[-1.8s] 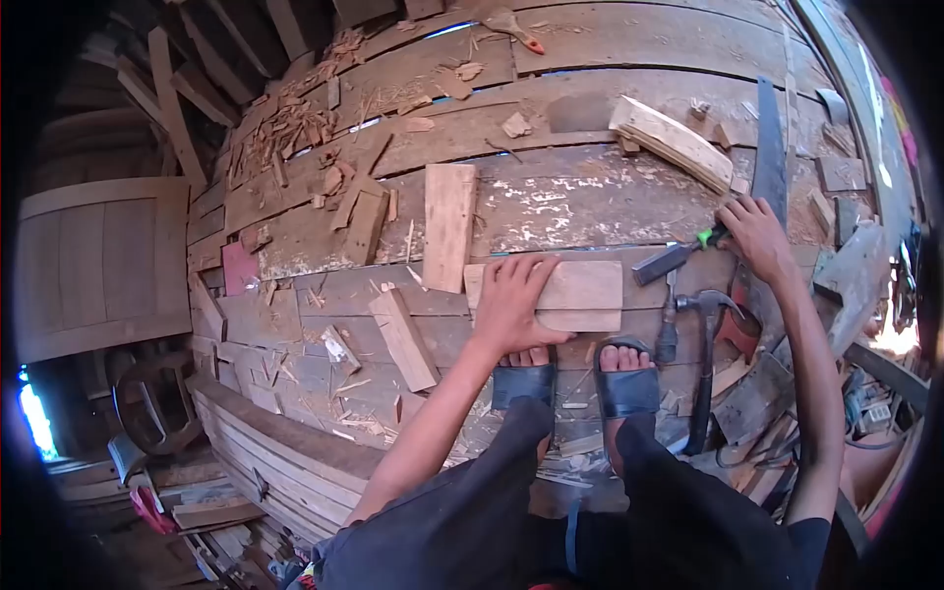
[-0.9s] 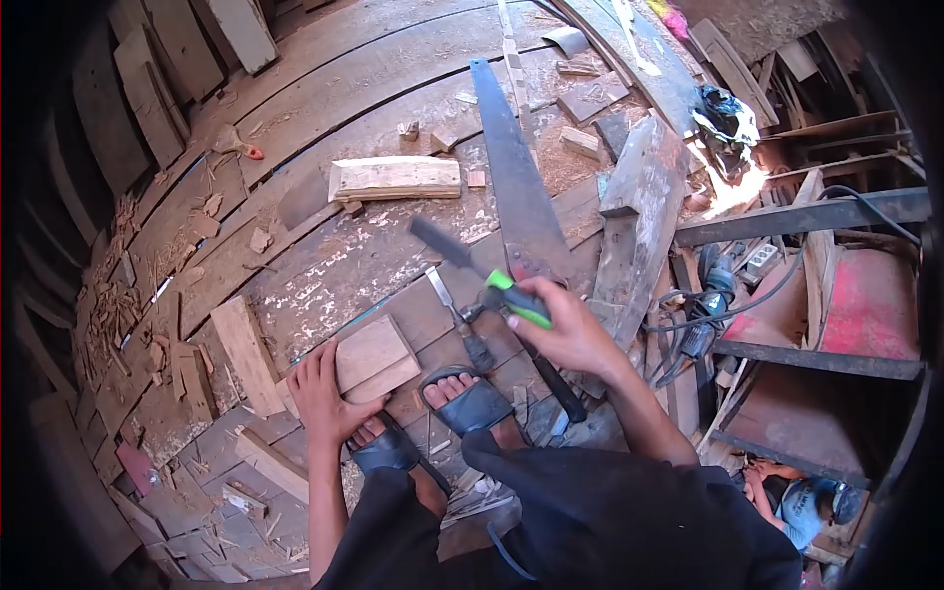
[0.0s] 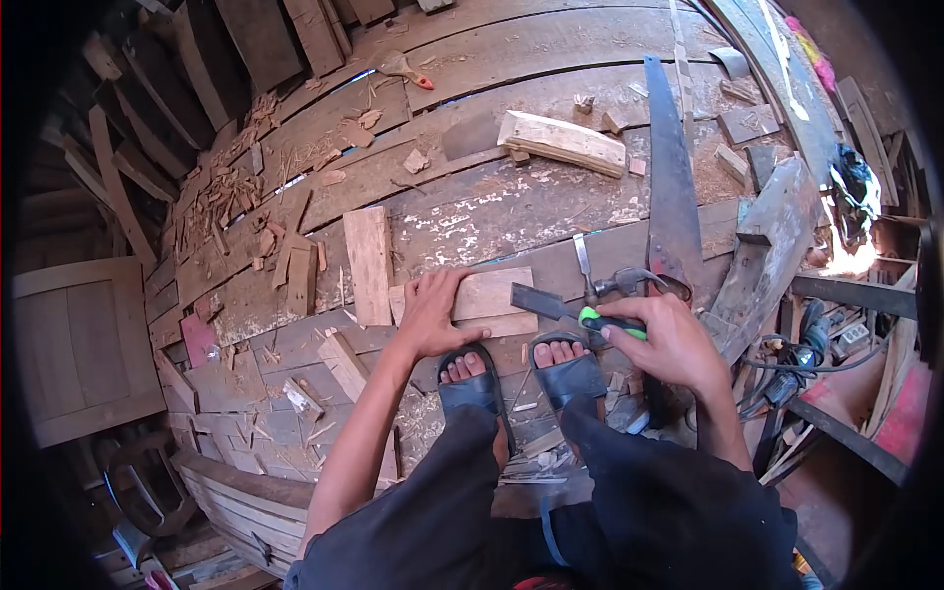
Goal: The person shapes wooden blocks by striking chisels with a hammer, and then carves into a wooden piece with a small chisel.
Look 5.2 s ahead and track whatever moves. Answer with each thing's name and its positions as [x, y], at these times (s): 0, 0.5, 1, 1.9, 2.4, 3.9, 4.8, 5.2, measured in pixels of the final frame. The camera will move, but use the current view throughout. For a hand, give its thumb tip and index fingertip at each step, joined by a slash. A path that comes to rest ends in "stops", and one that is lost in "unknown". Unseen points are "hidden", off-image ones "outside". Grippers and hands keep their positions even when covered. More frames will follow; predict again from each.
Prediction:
wide chisel with green handle: [575, 314] [564, 315] [545, 308] [571, 321] [524, 341] [506, 239] [518, 222] [518, 223]
claw hammer with black grip: [649, 351] [649, 351] [649, 351] [649, 351] [649, 351] [636, 335] [621, 305] [664, 317]
narrow chisel with dark handle: [588, 283] [588, 283] [588, 283] [588, 283] [588, 283] [588, 283] [593, 292] [608, 302]
left hand: [485, 335]/[471, 270] [476, 347]/[472, 271] [481, 350]/[472, 269] [561, 376]/[581, 318] [617, 390]/[622, 349] [539, 255]/[520, 244] [549, 278]/[552, 245] [517, 352]/[535, 265]
right hand: [612, 331]/[606, 310] [598, 331]/[595, 311] [580, 311]/[576, 304] [577, 337]/[574, 328] [591, 342]/[613, 312] [619, 333]/[620, 343] [593, 332]/[618, 325] [622, 335]/[648, 329]

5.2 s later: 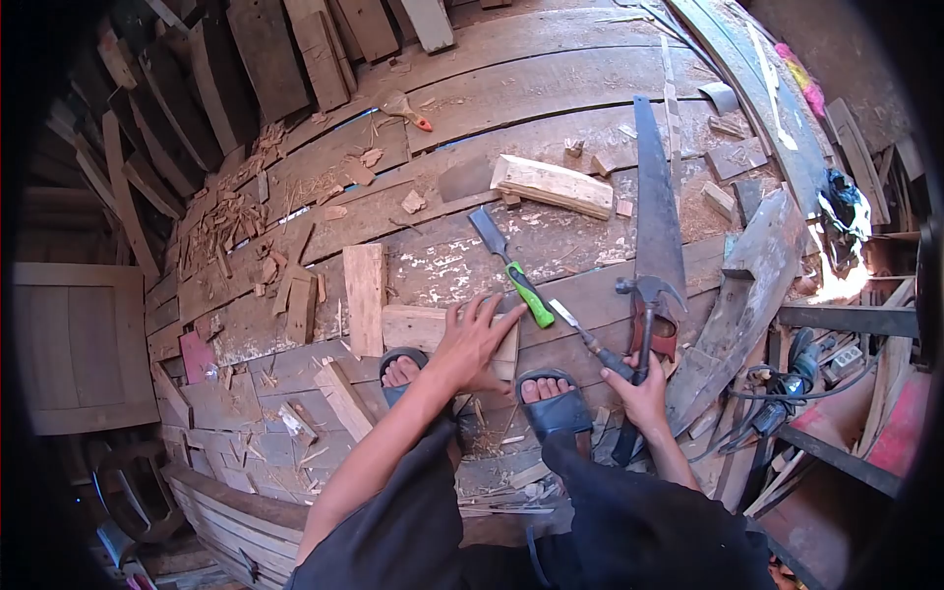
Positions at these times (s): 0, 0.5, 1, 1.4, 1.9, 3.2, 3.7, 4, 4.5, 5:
claw hammer with black grip: [645, 354] [642, 326] [548, 287] [492, 277] [491, 289] [658, 365] [673, 365] [649, 358] [626, 331] [620, 321]
narrow chisel with dark handle: [590, 341] [527, 355] [393, 365] [383, 364] [374, 379] [404, 377] [402, 378] [411, 369] [421, 334] [425, 329]
flat wooden block with stepped edge: [445, 336] [442, 327] [414, 331] stops
left hand: [504, 387]/[522, 305] [492, 363]/[481, 283] [477, 353]/[399, 305] [497, 345]/[488, 300] [516, 326]/[509, 300] [520, 321]/[508, 313] [521, 315]/[505, 313] [518, 312]/[504, 305] [512, 292]/[505, 279] [507, 290]/[499, 277]
right hand: [605, 371]/[630, 365] [599, 366]/[628, 345] [519, 346]/[544, 315] [494, 338]/[505, 304] [493, 340]/[504, 311] [635, 389]/[622, 387] [660, 378]/[638, 385] [638, 371]/[629, 383] [616, 344]/[605, 358] [618, 329]/[607, 348]

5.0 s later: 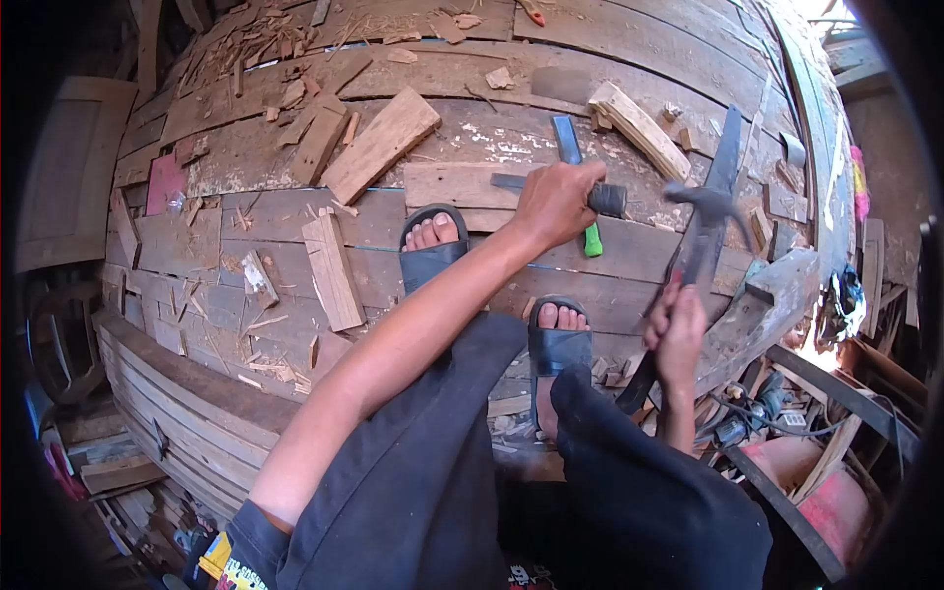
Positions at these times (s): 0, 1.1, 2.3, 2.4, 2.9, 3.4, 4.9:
claw hammer with black grip: [687, 280] [736, 285] [653, 256] [658, 255] [659, 249] [655, 251] [716, 263]
narrow chisel with dark handle: [563, 192] [558, 177] [547, 166] [542, 167] [536, 162] [530, 161] [399, 105]
left hand: [592, 202]/[592, 185] [580, 185]/[581, 170] [573, 173]/[571, 158] [570, 174]/[568, 159] [564, 169]/[567, 152] [560, 170]/[557, 152] [398, 51]/[398, 66]
right hand: [693, 285]/[669, 300] [763, 268]/[729, 275] [654, 251]/[634, 271] [665, 251]/[641, 272] [662, 244]/[641, 267] [664, 239]/[641, 262] [723, 248]/[699, 263]

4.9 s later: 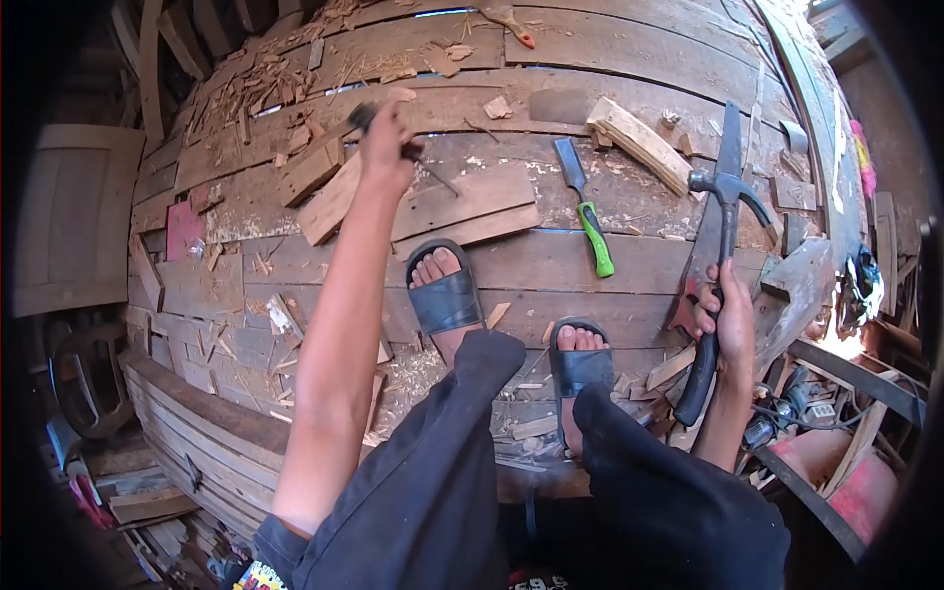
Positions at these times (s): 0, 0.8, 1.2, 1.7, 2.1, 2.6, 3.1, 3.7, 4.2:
claw hammer with black grip: [724, 273] [692, 280] [682, 281] [703, 277] [692, 281] [699, 281] [695, 290] [665, 323] [670, 308]
narrow chisel with dark handle: [401, 147] [434, 215] [444, 195] [549, 233] [559, 234] [549, 233] [545, 224] [553, 233] [552, 229]
left hand: [394, 95]/[395, 109] [468, 234]/[454, 223] [479, 200]/[460, 198] [589, 227]/[574, 225] [600, 212]/[574, 228] [590, 216]/[564, 233] [582, 205]/[556, 220] [591, 228]/[576, 227] [583, 233]/[577, 225]
right hand: [729, 257]/[708, 275] [692, 263]/[682, 292] [677, 264]/[668, 294] [712, 254]/[690, 279] [702, 262]/[679, 287] [706, 263]/[683, 285] [703, 304]/[676, 320] [662, 340]/[636, 360] [675, 323]/[650, 352]

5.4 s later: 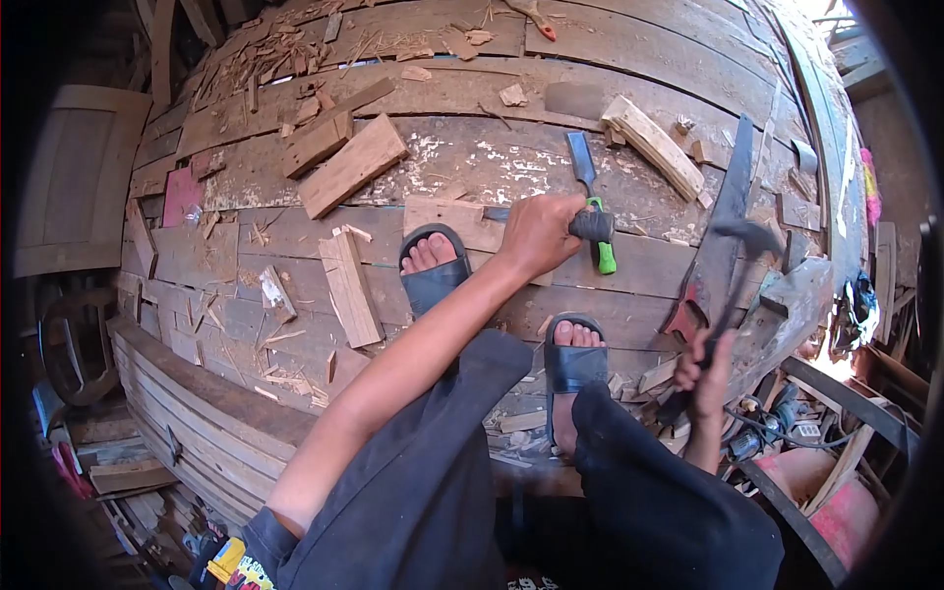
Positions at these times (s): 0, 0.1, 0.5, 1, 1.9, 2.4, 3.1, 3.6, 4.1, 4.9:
claw hammer with black grip: [723, 317] [759, 320] [704, 313] [707, 304] [662, 301] [665, 301] [763, 307] [757, 293] [773, 300] [641, 308]
left hand: [574, 231]/[582, 212] [573, 231]/[582, 211] [578, 219]/[582, 205] [574, 220]/[578, 205] [570, 219]/[570, 207] [566, 217]/[563, 207] [565, 218]/[562, 207] [563, 224]/[561, 212] [559, 229]/[559, 216] [554, 237]/[554, 221]
right hand: [734, 330]/[698, 356] [772, 326]/[733, 347] [715, 325]/[682, 353] [718, 317]/[686, 347] [672, 315]/[653, 352] [673, 313]/[650, 349] [770, 315]/[730, 334] [758, 309]/[720, 328] [771, 318]/[731, 336] [651, 318]/[630, 356]

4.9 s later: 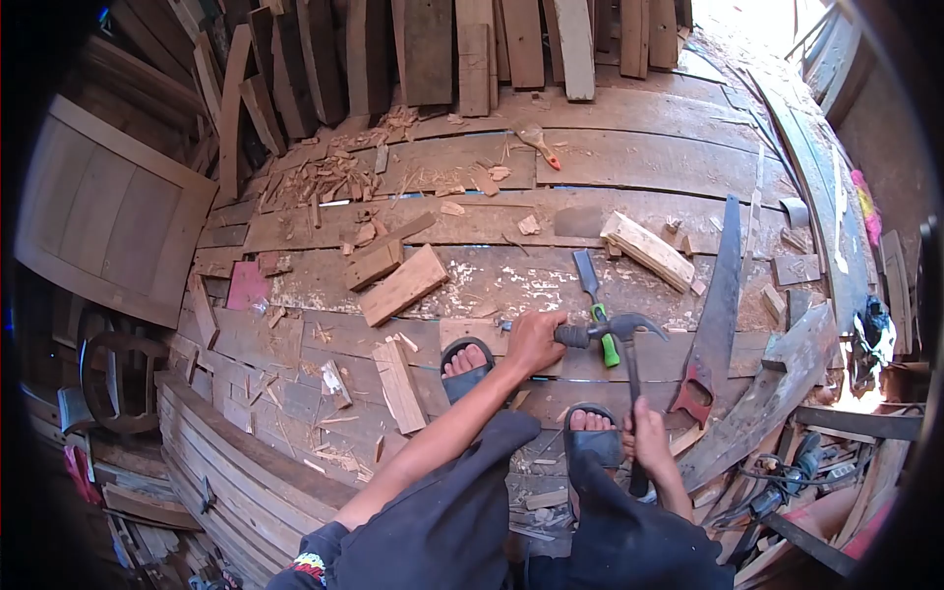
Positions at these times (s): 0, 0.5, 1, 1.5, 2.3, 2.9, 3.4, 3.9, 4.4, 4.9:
claw hammer with black grip: [634, 389] [630, 381] [680, 331] [592, 307] [614, 310] [636, 324] [665, 322] [668, 327] [710, 332] [648, 348]
narrow chisel with dark handle: [547, 333] [545, 327] [484, 314] [454, 269] [550, 302] [559, 316] [553, 313] [548, 314] stops
left hand: [561, 340]/[560, 328] [559, 336]/[558, 326] [513, 302]/[508, 309] [481, 252]/[469, 271] [567, 303]/[564, 297] [579, 317]/[579, 303] [582, 312]/[579, 301] [564, 315]/[565, 300] stops
right hand: [643, 396]/[629, 430] [650, 387]/[636, 419] [697, 334]/[671, 370] [601, 304]/[606, 348] [625, 307]/[617, 345] [647, 329]/[629, 362] [682, 320]/[655, 354] [685, 327]/[658, 358] [721, 342]/[694, 367] [658, 358]/[643, 389]

